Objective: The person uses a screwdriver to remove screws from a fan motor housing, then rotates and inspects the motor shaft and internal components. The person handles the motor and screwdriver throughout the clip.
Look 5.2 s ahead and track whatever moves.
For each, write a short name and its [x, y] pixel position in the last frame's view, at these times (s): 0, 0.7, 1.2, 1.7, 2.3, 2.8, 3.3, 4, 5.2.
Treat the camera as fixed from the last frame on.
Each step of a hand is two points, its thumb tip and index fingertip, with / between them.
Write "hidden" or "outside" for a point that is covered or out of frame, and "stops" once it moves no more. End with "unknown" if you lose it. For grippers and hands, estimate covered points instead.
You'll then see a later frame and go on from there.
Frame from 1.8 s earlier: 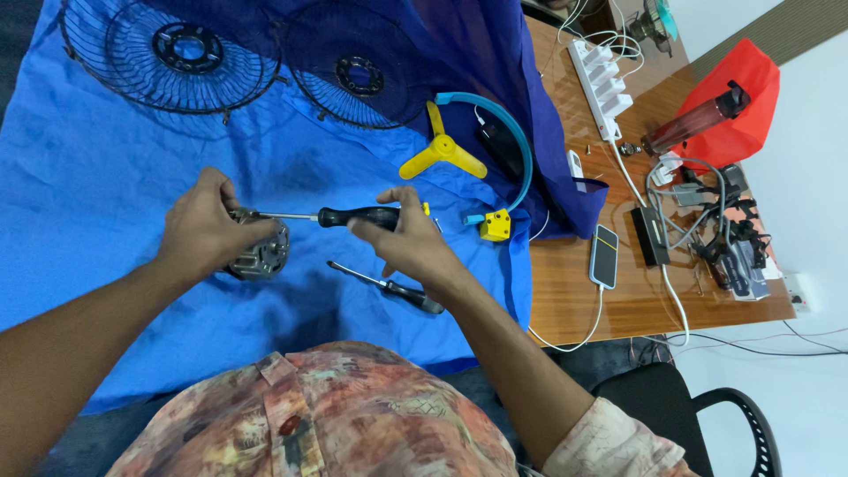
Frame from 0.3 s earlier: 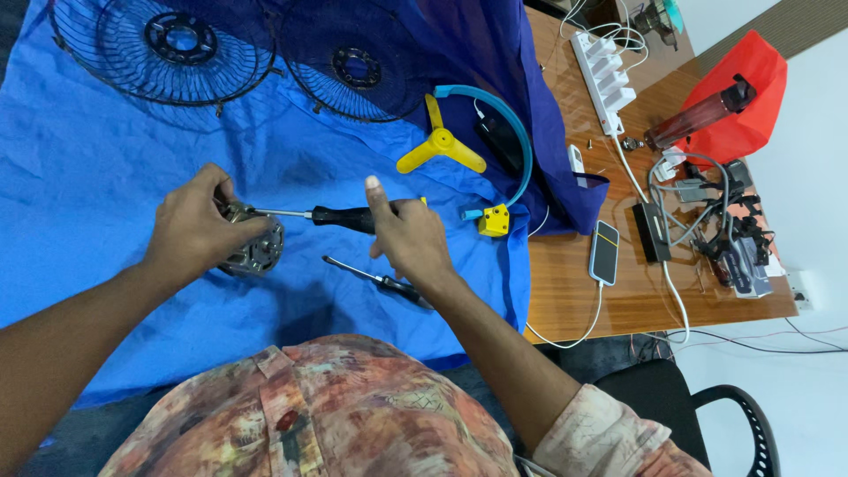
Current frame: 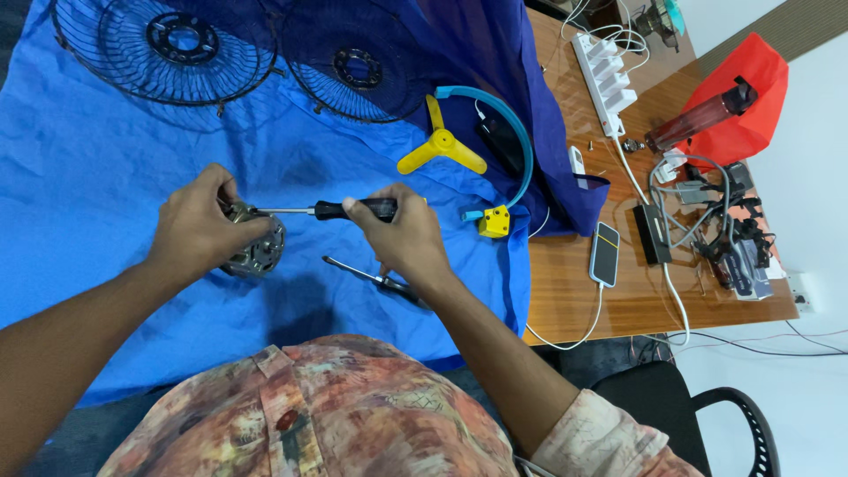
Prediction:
metal fan motor: [253, 242] [257, 248] [260, 249] [243, 249] [243, 233] [243, 231] [248, 237] [223, 240] [250, 239]
black-handled screwdriver: [326, 211] [340, 227] [324, 240] [307, 237] [301, 247] [380, 235] [375, 252] [354, 237] [357, 224]
left hand: [267, 226]/[228, 205] [276, 234]/[238, 212] [277, 241]/[246, 214] [257, 234]/[223, 207] [261, 231]/[230, 197] [276, 222]/[199, 185] [280, 231]/[222, 231] [251, 279]/[185, 199] [236, 265]/[241, 188]
right hand: [350, 209]/[370, 214] [354, 228]/[366, 225] [338, 249]/[350, 237] [313, 228]/[313, 240] [303, 245]/[315, 255] [374, 234]/[370, 237] [371, 262]/[381, 251] [370, 252]/[369, 233] [386, 205]/[384, 205]

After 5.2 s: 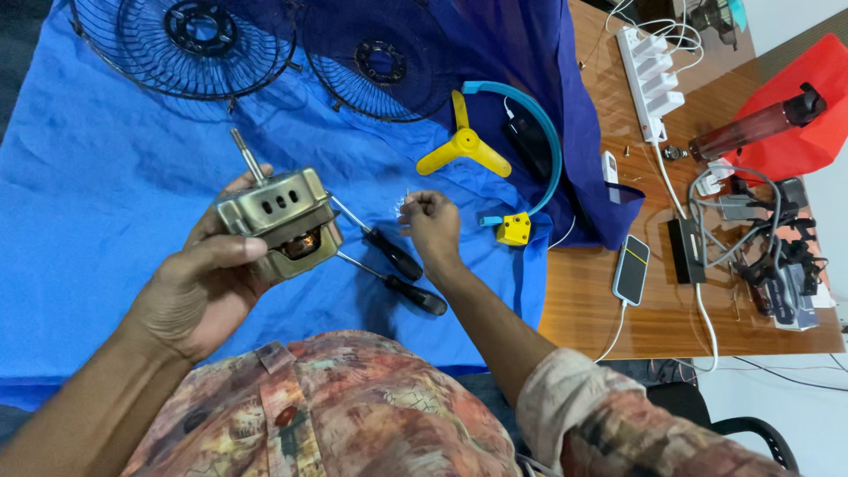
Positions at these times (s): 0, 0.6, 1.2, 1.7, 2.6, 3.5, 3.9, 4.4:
metal fan motor: [281, 225] [265, 215] [301, 214] [279, 229] [296, 215] [338, 204] stops
long silver motor bolt: [404, 203] [382, 166] [395, 185] [395, 234] [382, 228] [351, 236] [352, 241] [351, 226]
left hand: [265, 249]/[272, 175] [177, 148]/[277, 147] [293, 193]/[268, 164] [294, 226]/[238, 196] [306, 206]/[232, 185] [337, 244]/[340, 228] [337, 248]/[332, 237] [341, 233]/[337, 219]
right hand: [409, 199]/[406, 199] [388, 174]/[373, 145] [404, 182]/[399, 170] [401, 226]/[393, 228] [384, 221]/[377, 226] [352, 227]/[346, 258] [349, 244]/[347, 237] [355, 233]/[350, 231]

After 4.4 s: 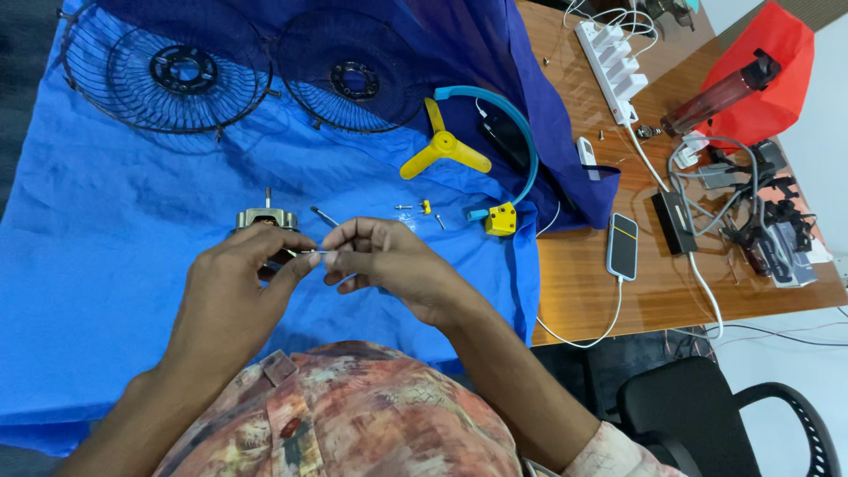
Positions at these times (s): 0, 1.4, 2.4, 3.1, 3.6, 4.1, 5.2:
long silver motor bolt: [315, 252] [324, 223] [327, 214] [338, 225] [336, 230] [323, 227] [326, 230]
left hand: [315, 259]/[310, 246] [326, 230]/[323, 214] [319, 224]/[316, 211] [328, 235]/[325, 217] [325, 241]/[322, 228] [321, 236]/[321, 222] [321, 241]/[317, 222]
right hand: [329, 257]/[326, 256] [342, 218]/[335, 232] [346, 199]/[337, 241] [353, 205]/[344, 241] [347, 213]/[346, 240] [344, 227]/[342, 236] [342, 217]/[338, 243]

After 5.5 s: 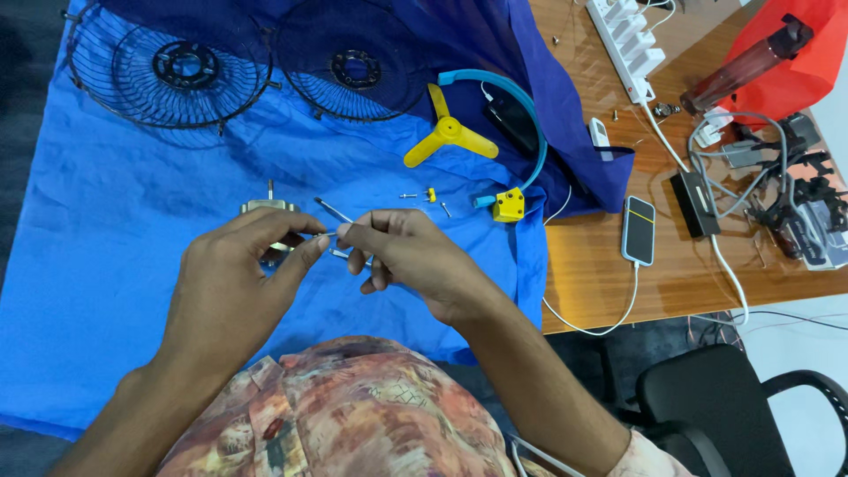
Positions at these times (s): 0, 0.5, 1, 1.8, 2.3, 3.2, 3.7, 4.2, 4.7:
long silver motor bolt: [329, 235] [321, 235] [326, 241] [327, 244] [327, 244] [323, 249] stops
left hand: [321, 247]/[317, 226] [316, 244]/[316, 228] [318, 253]/[314, 231] [317, 259]/[318, 240] [314, 258]/[313, 237] [312, 264]/[308, 241] stops
right hand: [340, 228]/[342, 254] [328, 221]/[333, 254] [329, 218]/[332, 262] [336, 230]/[342, 271] [338, 225]/[340, 276] [340, 241]/[340, 247] [342, 235]/[341, 243] [338, 248]/[334, 241] [341, 244]/[332, 247]

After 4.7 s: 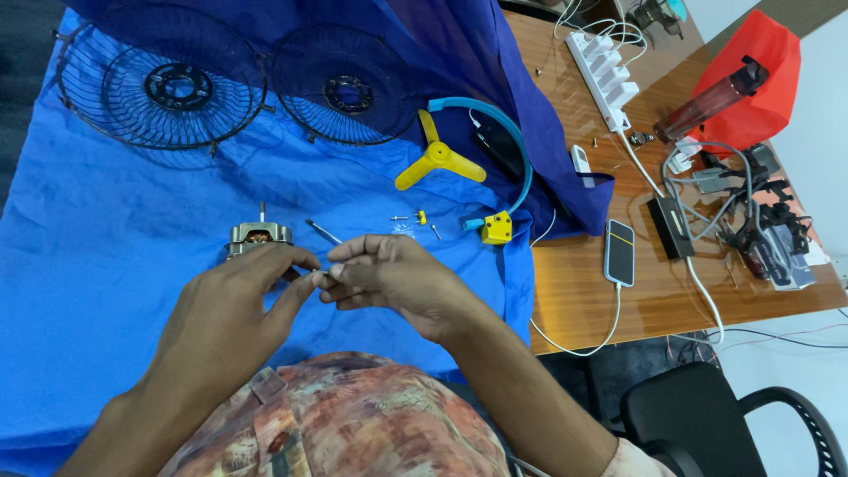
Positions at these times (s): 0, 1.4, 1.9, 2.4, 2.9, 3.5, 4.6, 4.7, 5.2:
metal fan motor: [260, 240] [260, 240] [260, 240] [260, 240] [260, 240] [260, 240] [267, 249] [266, 254] [245, 250]
long silver motor bolt: [323, 273] [326, 266] [327, 265] [323, 262] [350, 280] [323, 271] [336, 272] [335, 273] [345, 254]
left hand: [313, 284]/[309, 262] [310, 280]/[309, 259] [312, 279]/[311, 259] [308, 270]/[300, 255] [284, 254]/[296, 257] [307, 271]/[322, 269] [296, 280]/[237, 229] [293, 285]/[238, 231] [224, 236]/[254, 220]
right hand: [339, 262]/[330, 265] [340, 249]/[335, 293] [340, 251]/[328, 281] [343, 265]/[335, 270] [359, 276]/[355, 273] [323, 269]/[327, 282] [337, 275]/[337, 271] [336, 275]/[336, 272] [364, 253]/[354, 246]

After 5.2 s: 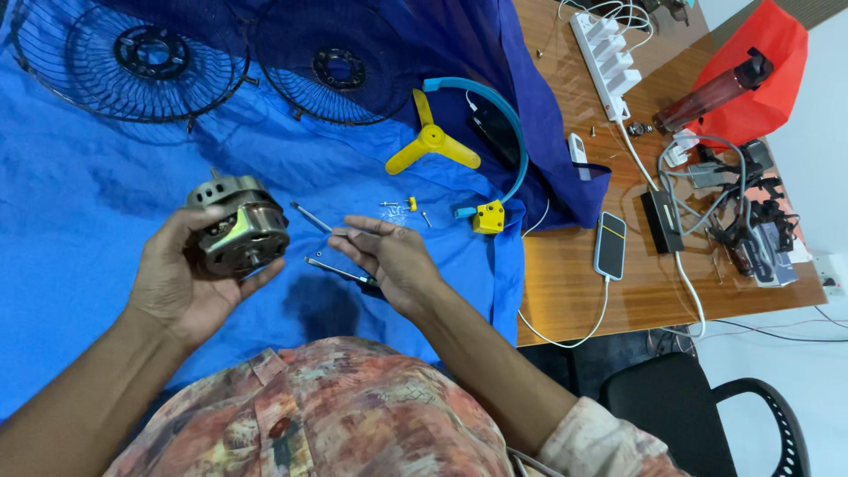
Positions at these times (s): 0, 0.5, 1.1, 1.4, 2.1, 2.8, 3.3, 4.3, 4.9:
metal fan motor: [238, 228] [262, 217] [291, 233] [295, 237] [297, 252] hidden [343, 242] [366, 243] [310, 250]
long silver motor bolt: [339, 233] [297, 201] [296, 194] [301, 197] [302, 207] hidden hidden hidden hidden
left hand: [212, 211]/[244, 195] [190, 159]/[261, 165] [234, 160]/[290, 168] [241, 160]/[293, 173] [248, 170]/[297, 183] [235, 173]/[286, 177] [297, 208]/[257, 143] [260, 205]/[277, 212] [216, 166]/[291, 247]
right hand: [359, 233]/[349, 225] [296, 214]/[306, 196] [290, 221]/[307, 208] [296, 220]/[313, 212] [305, 221]/[320, 183] [302, 308]/[306, 161] [314, 262]/[338, 179] [316, 252]/[342, 165] [296, 262]/[281, 179]

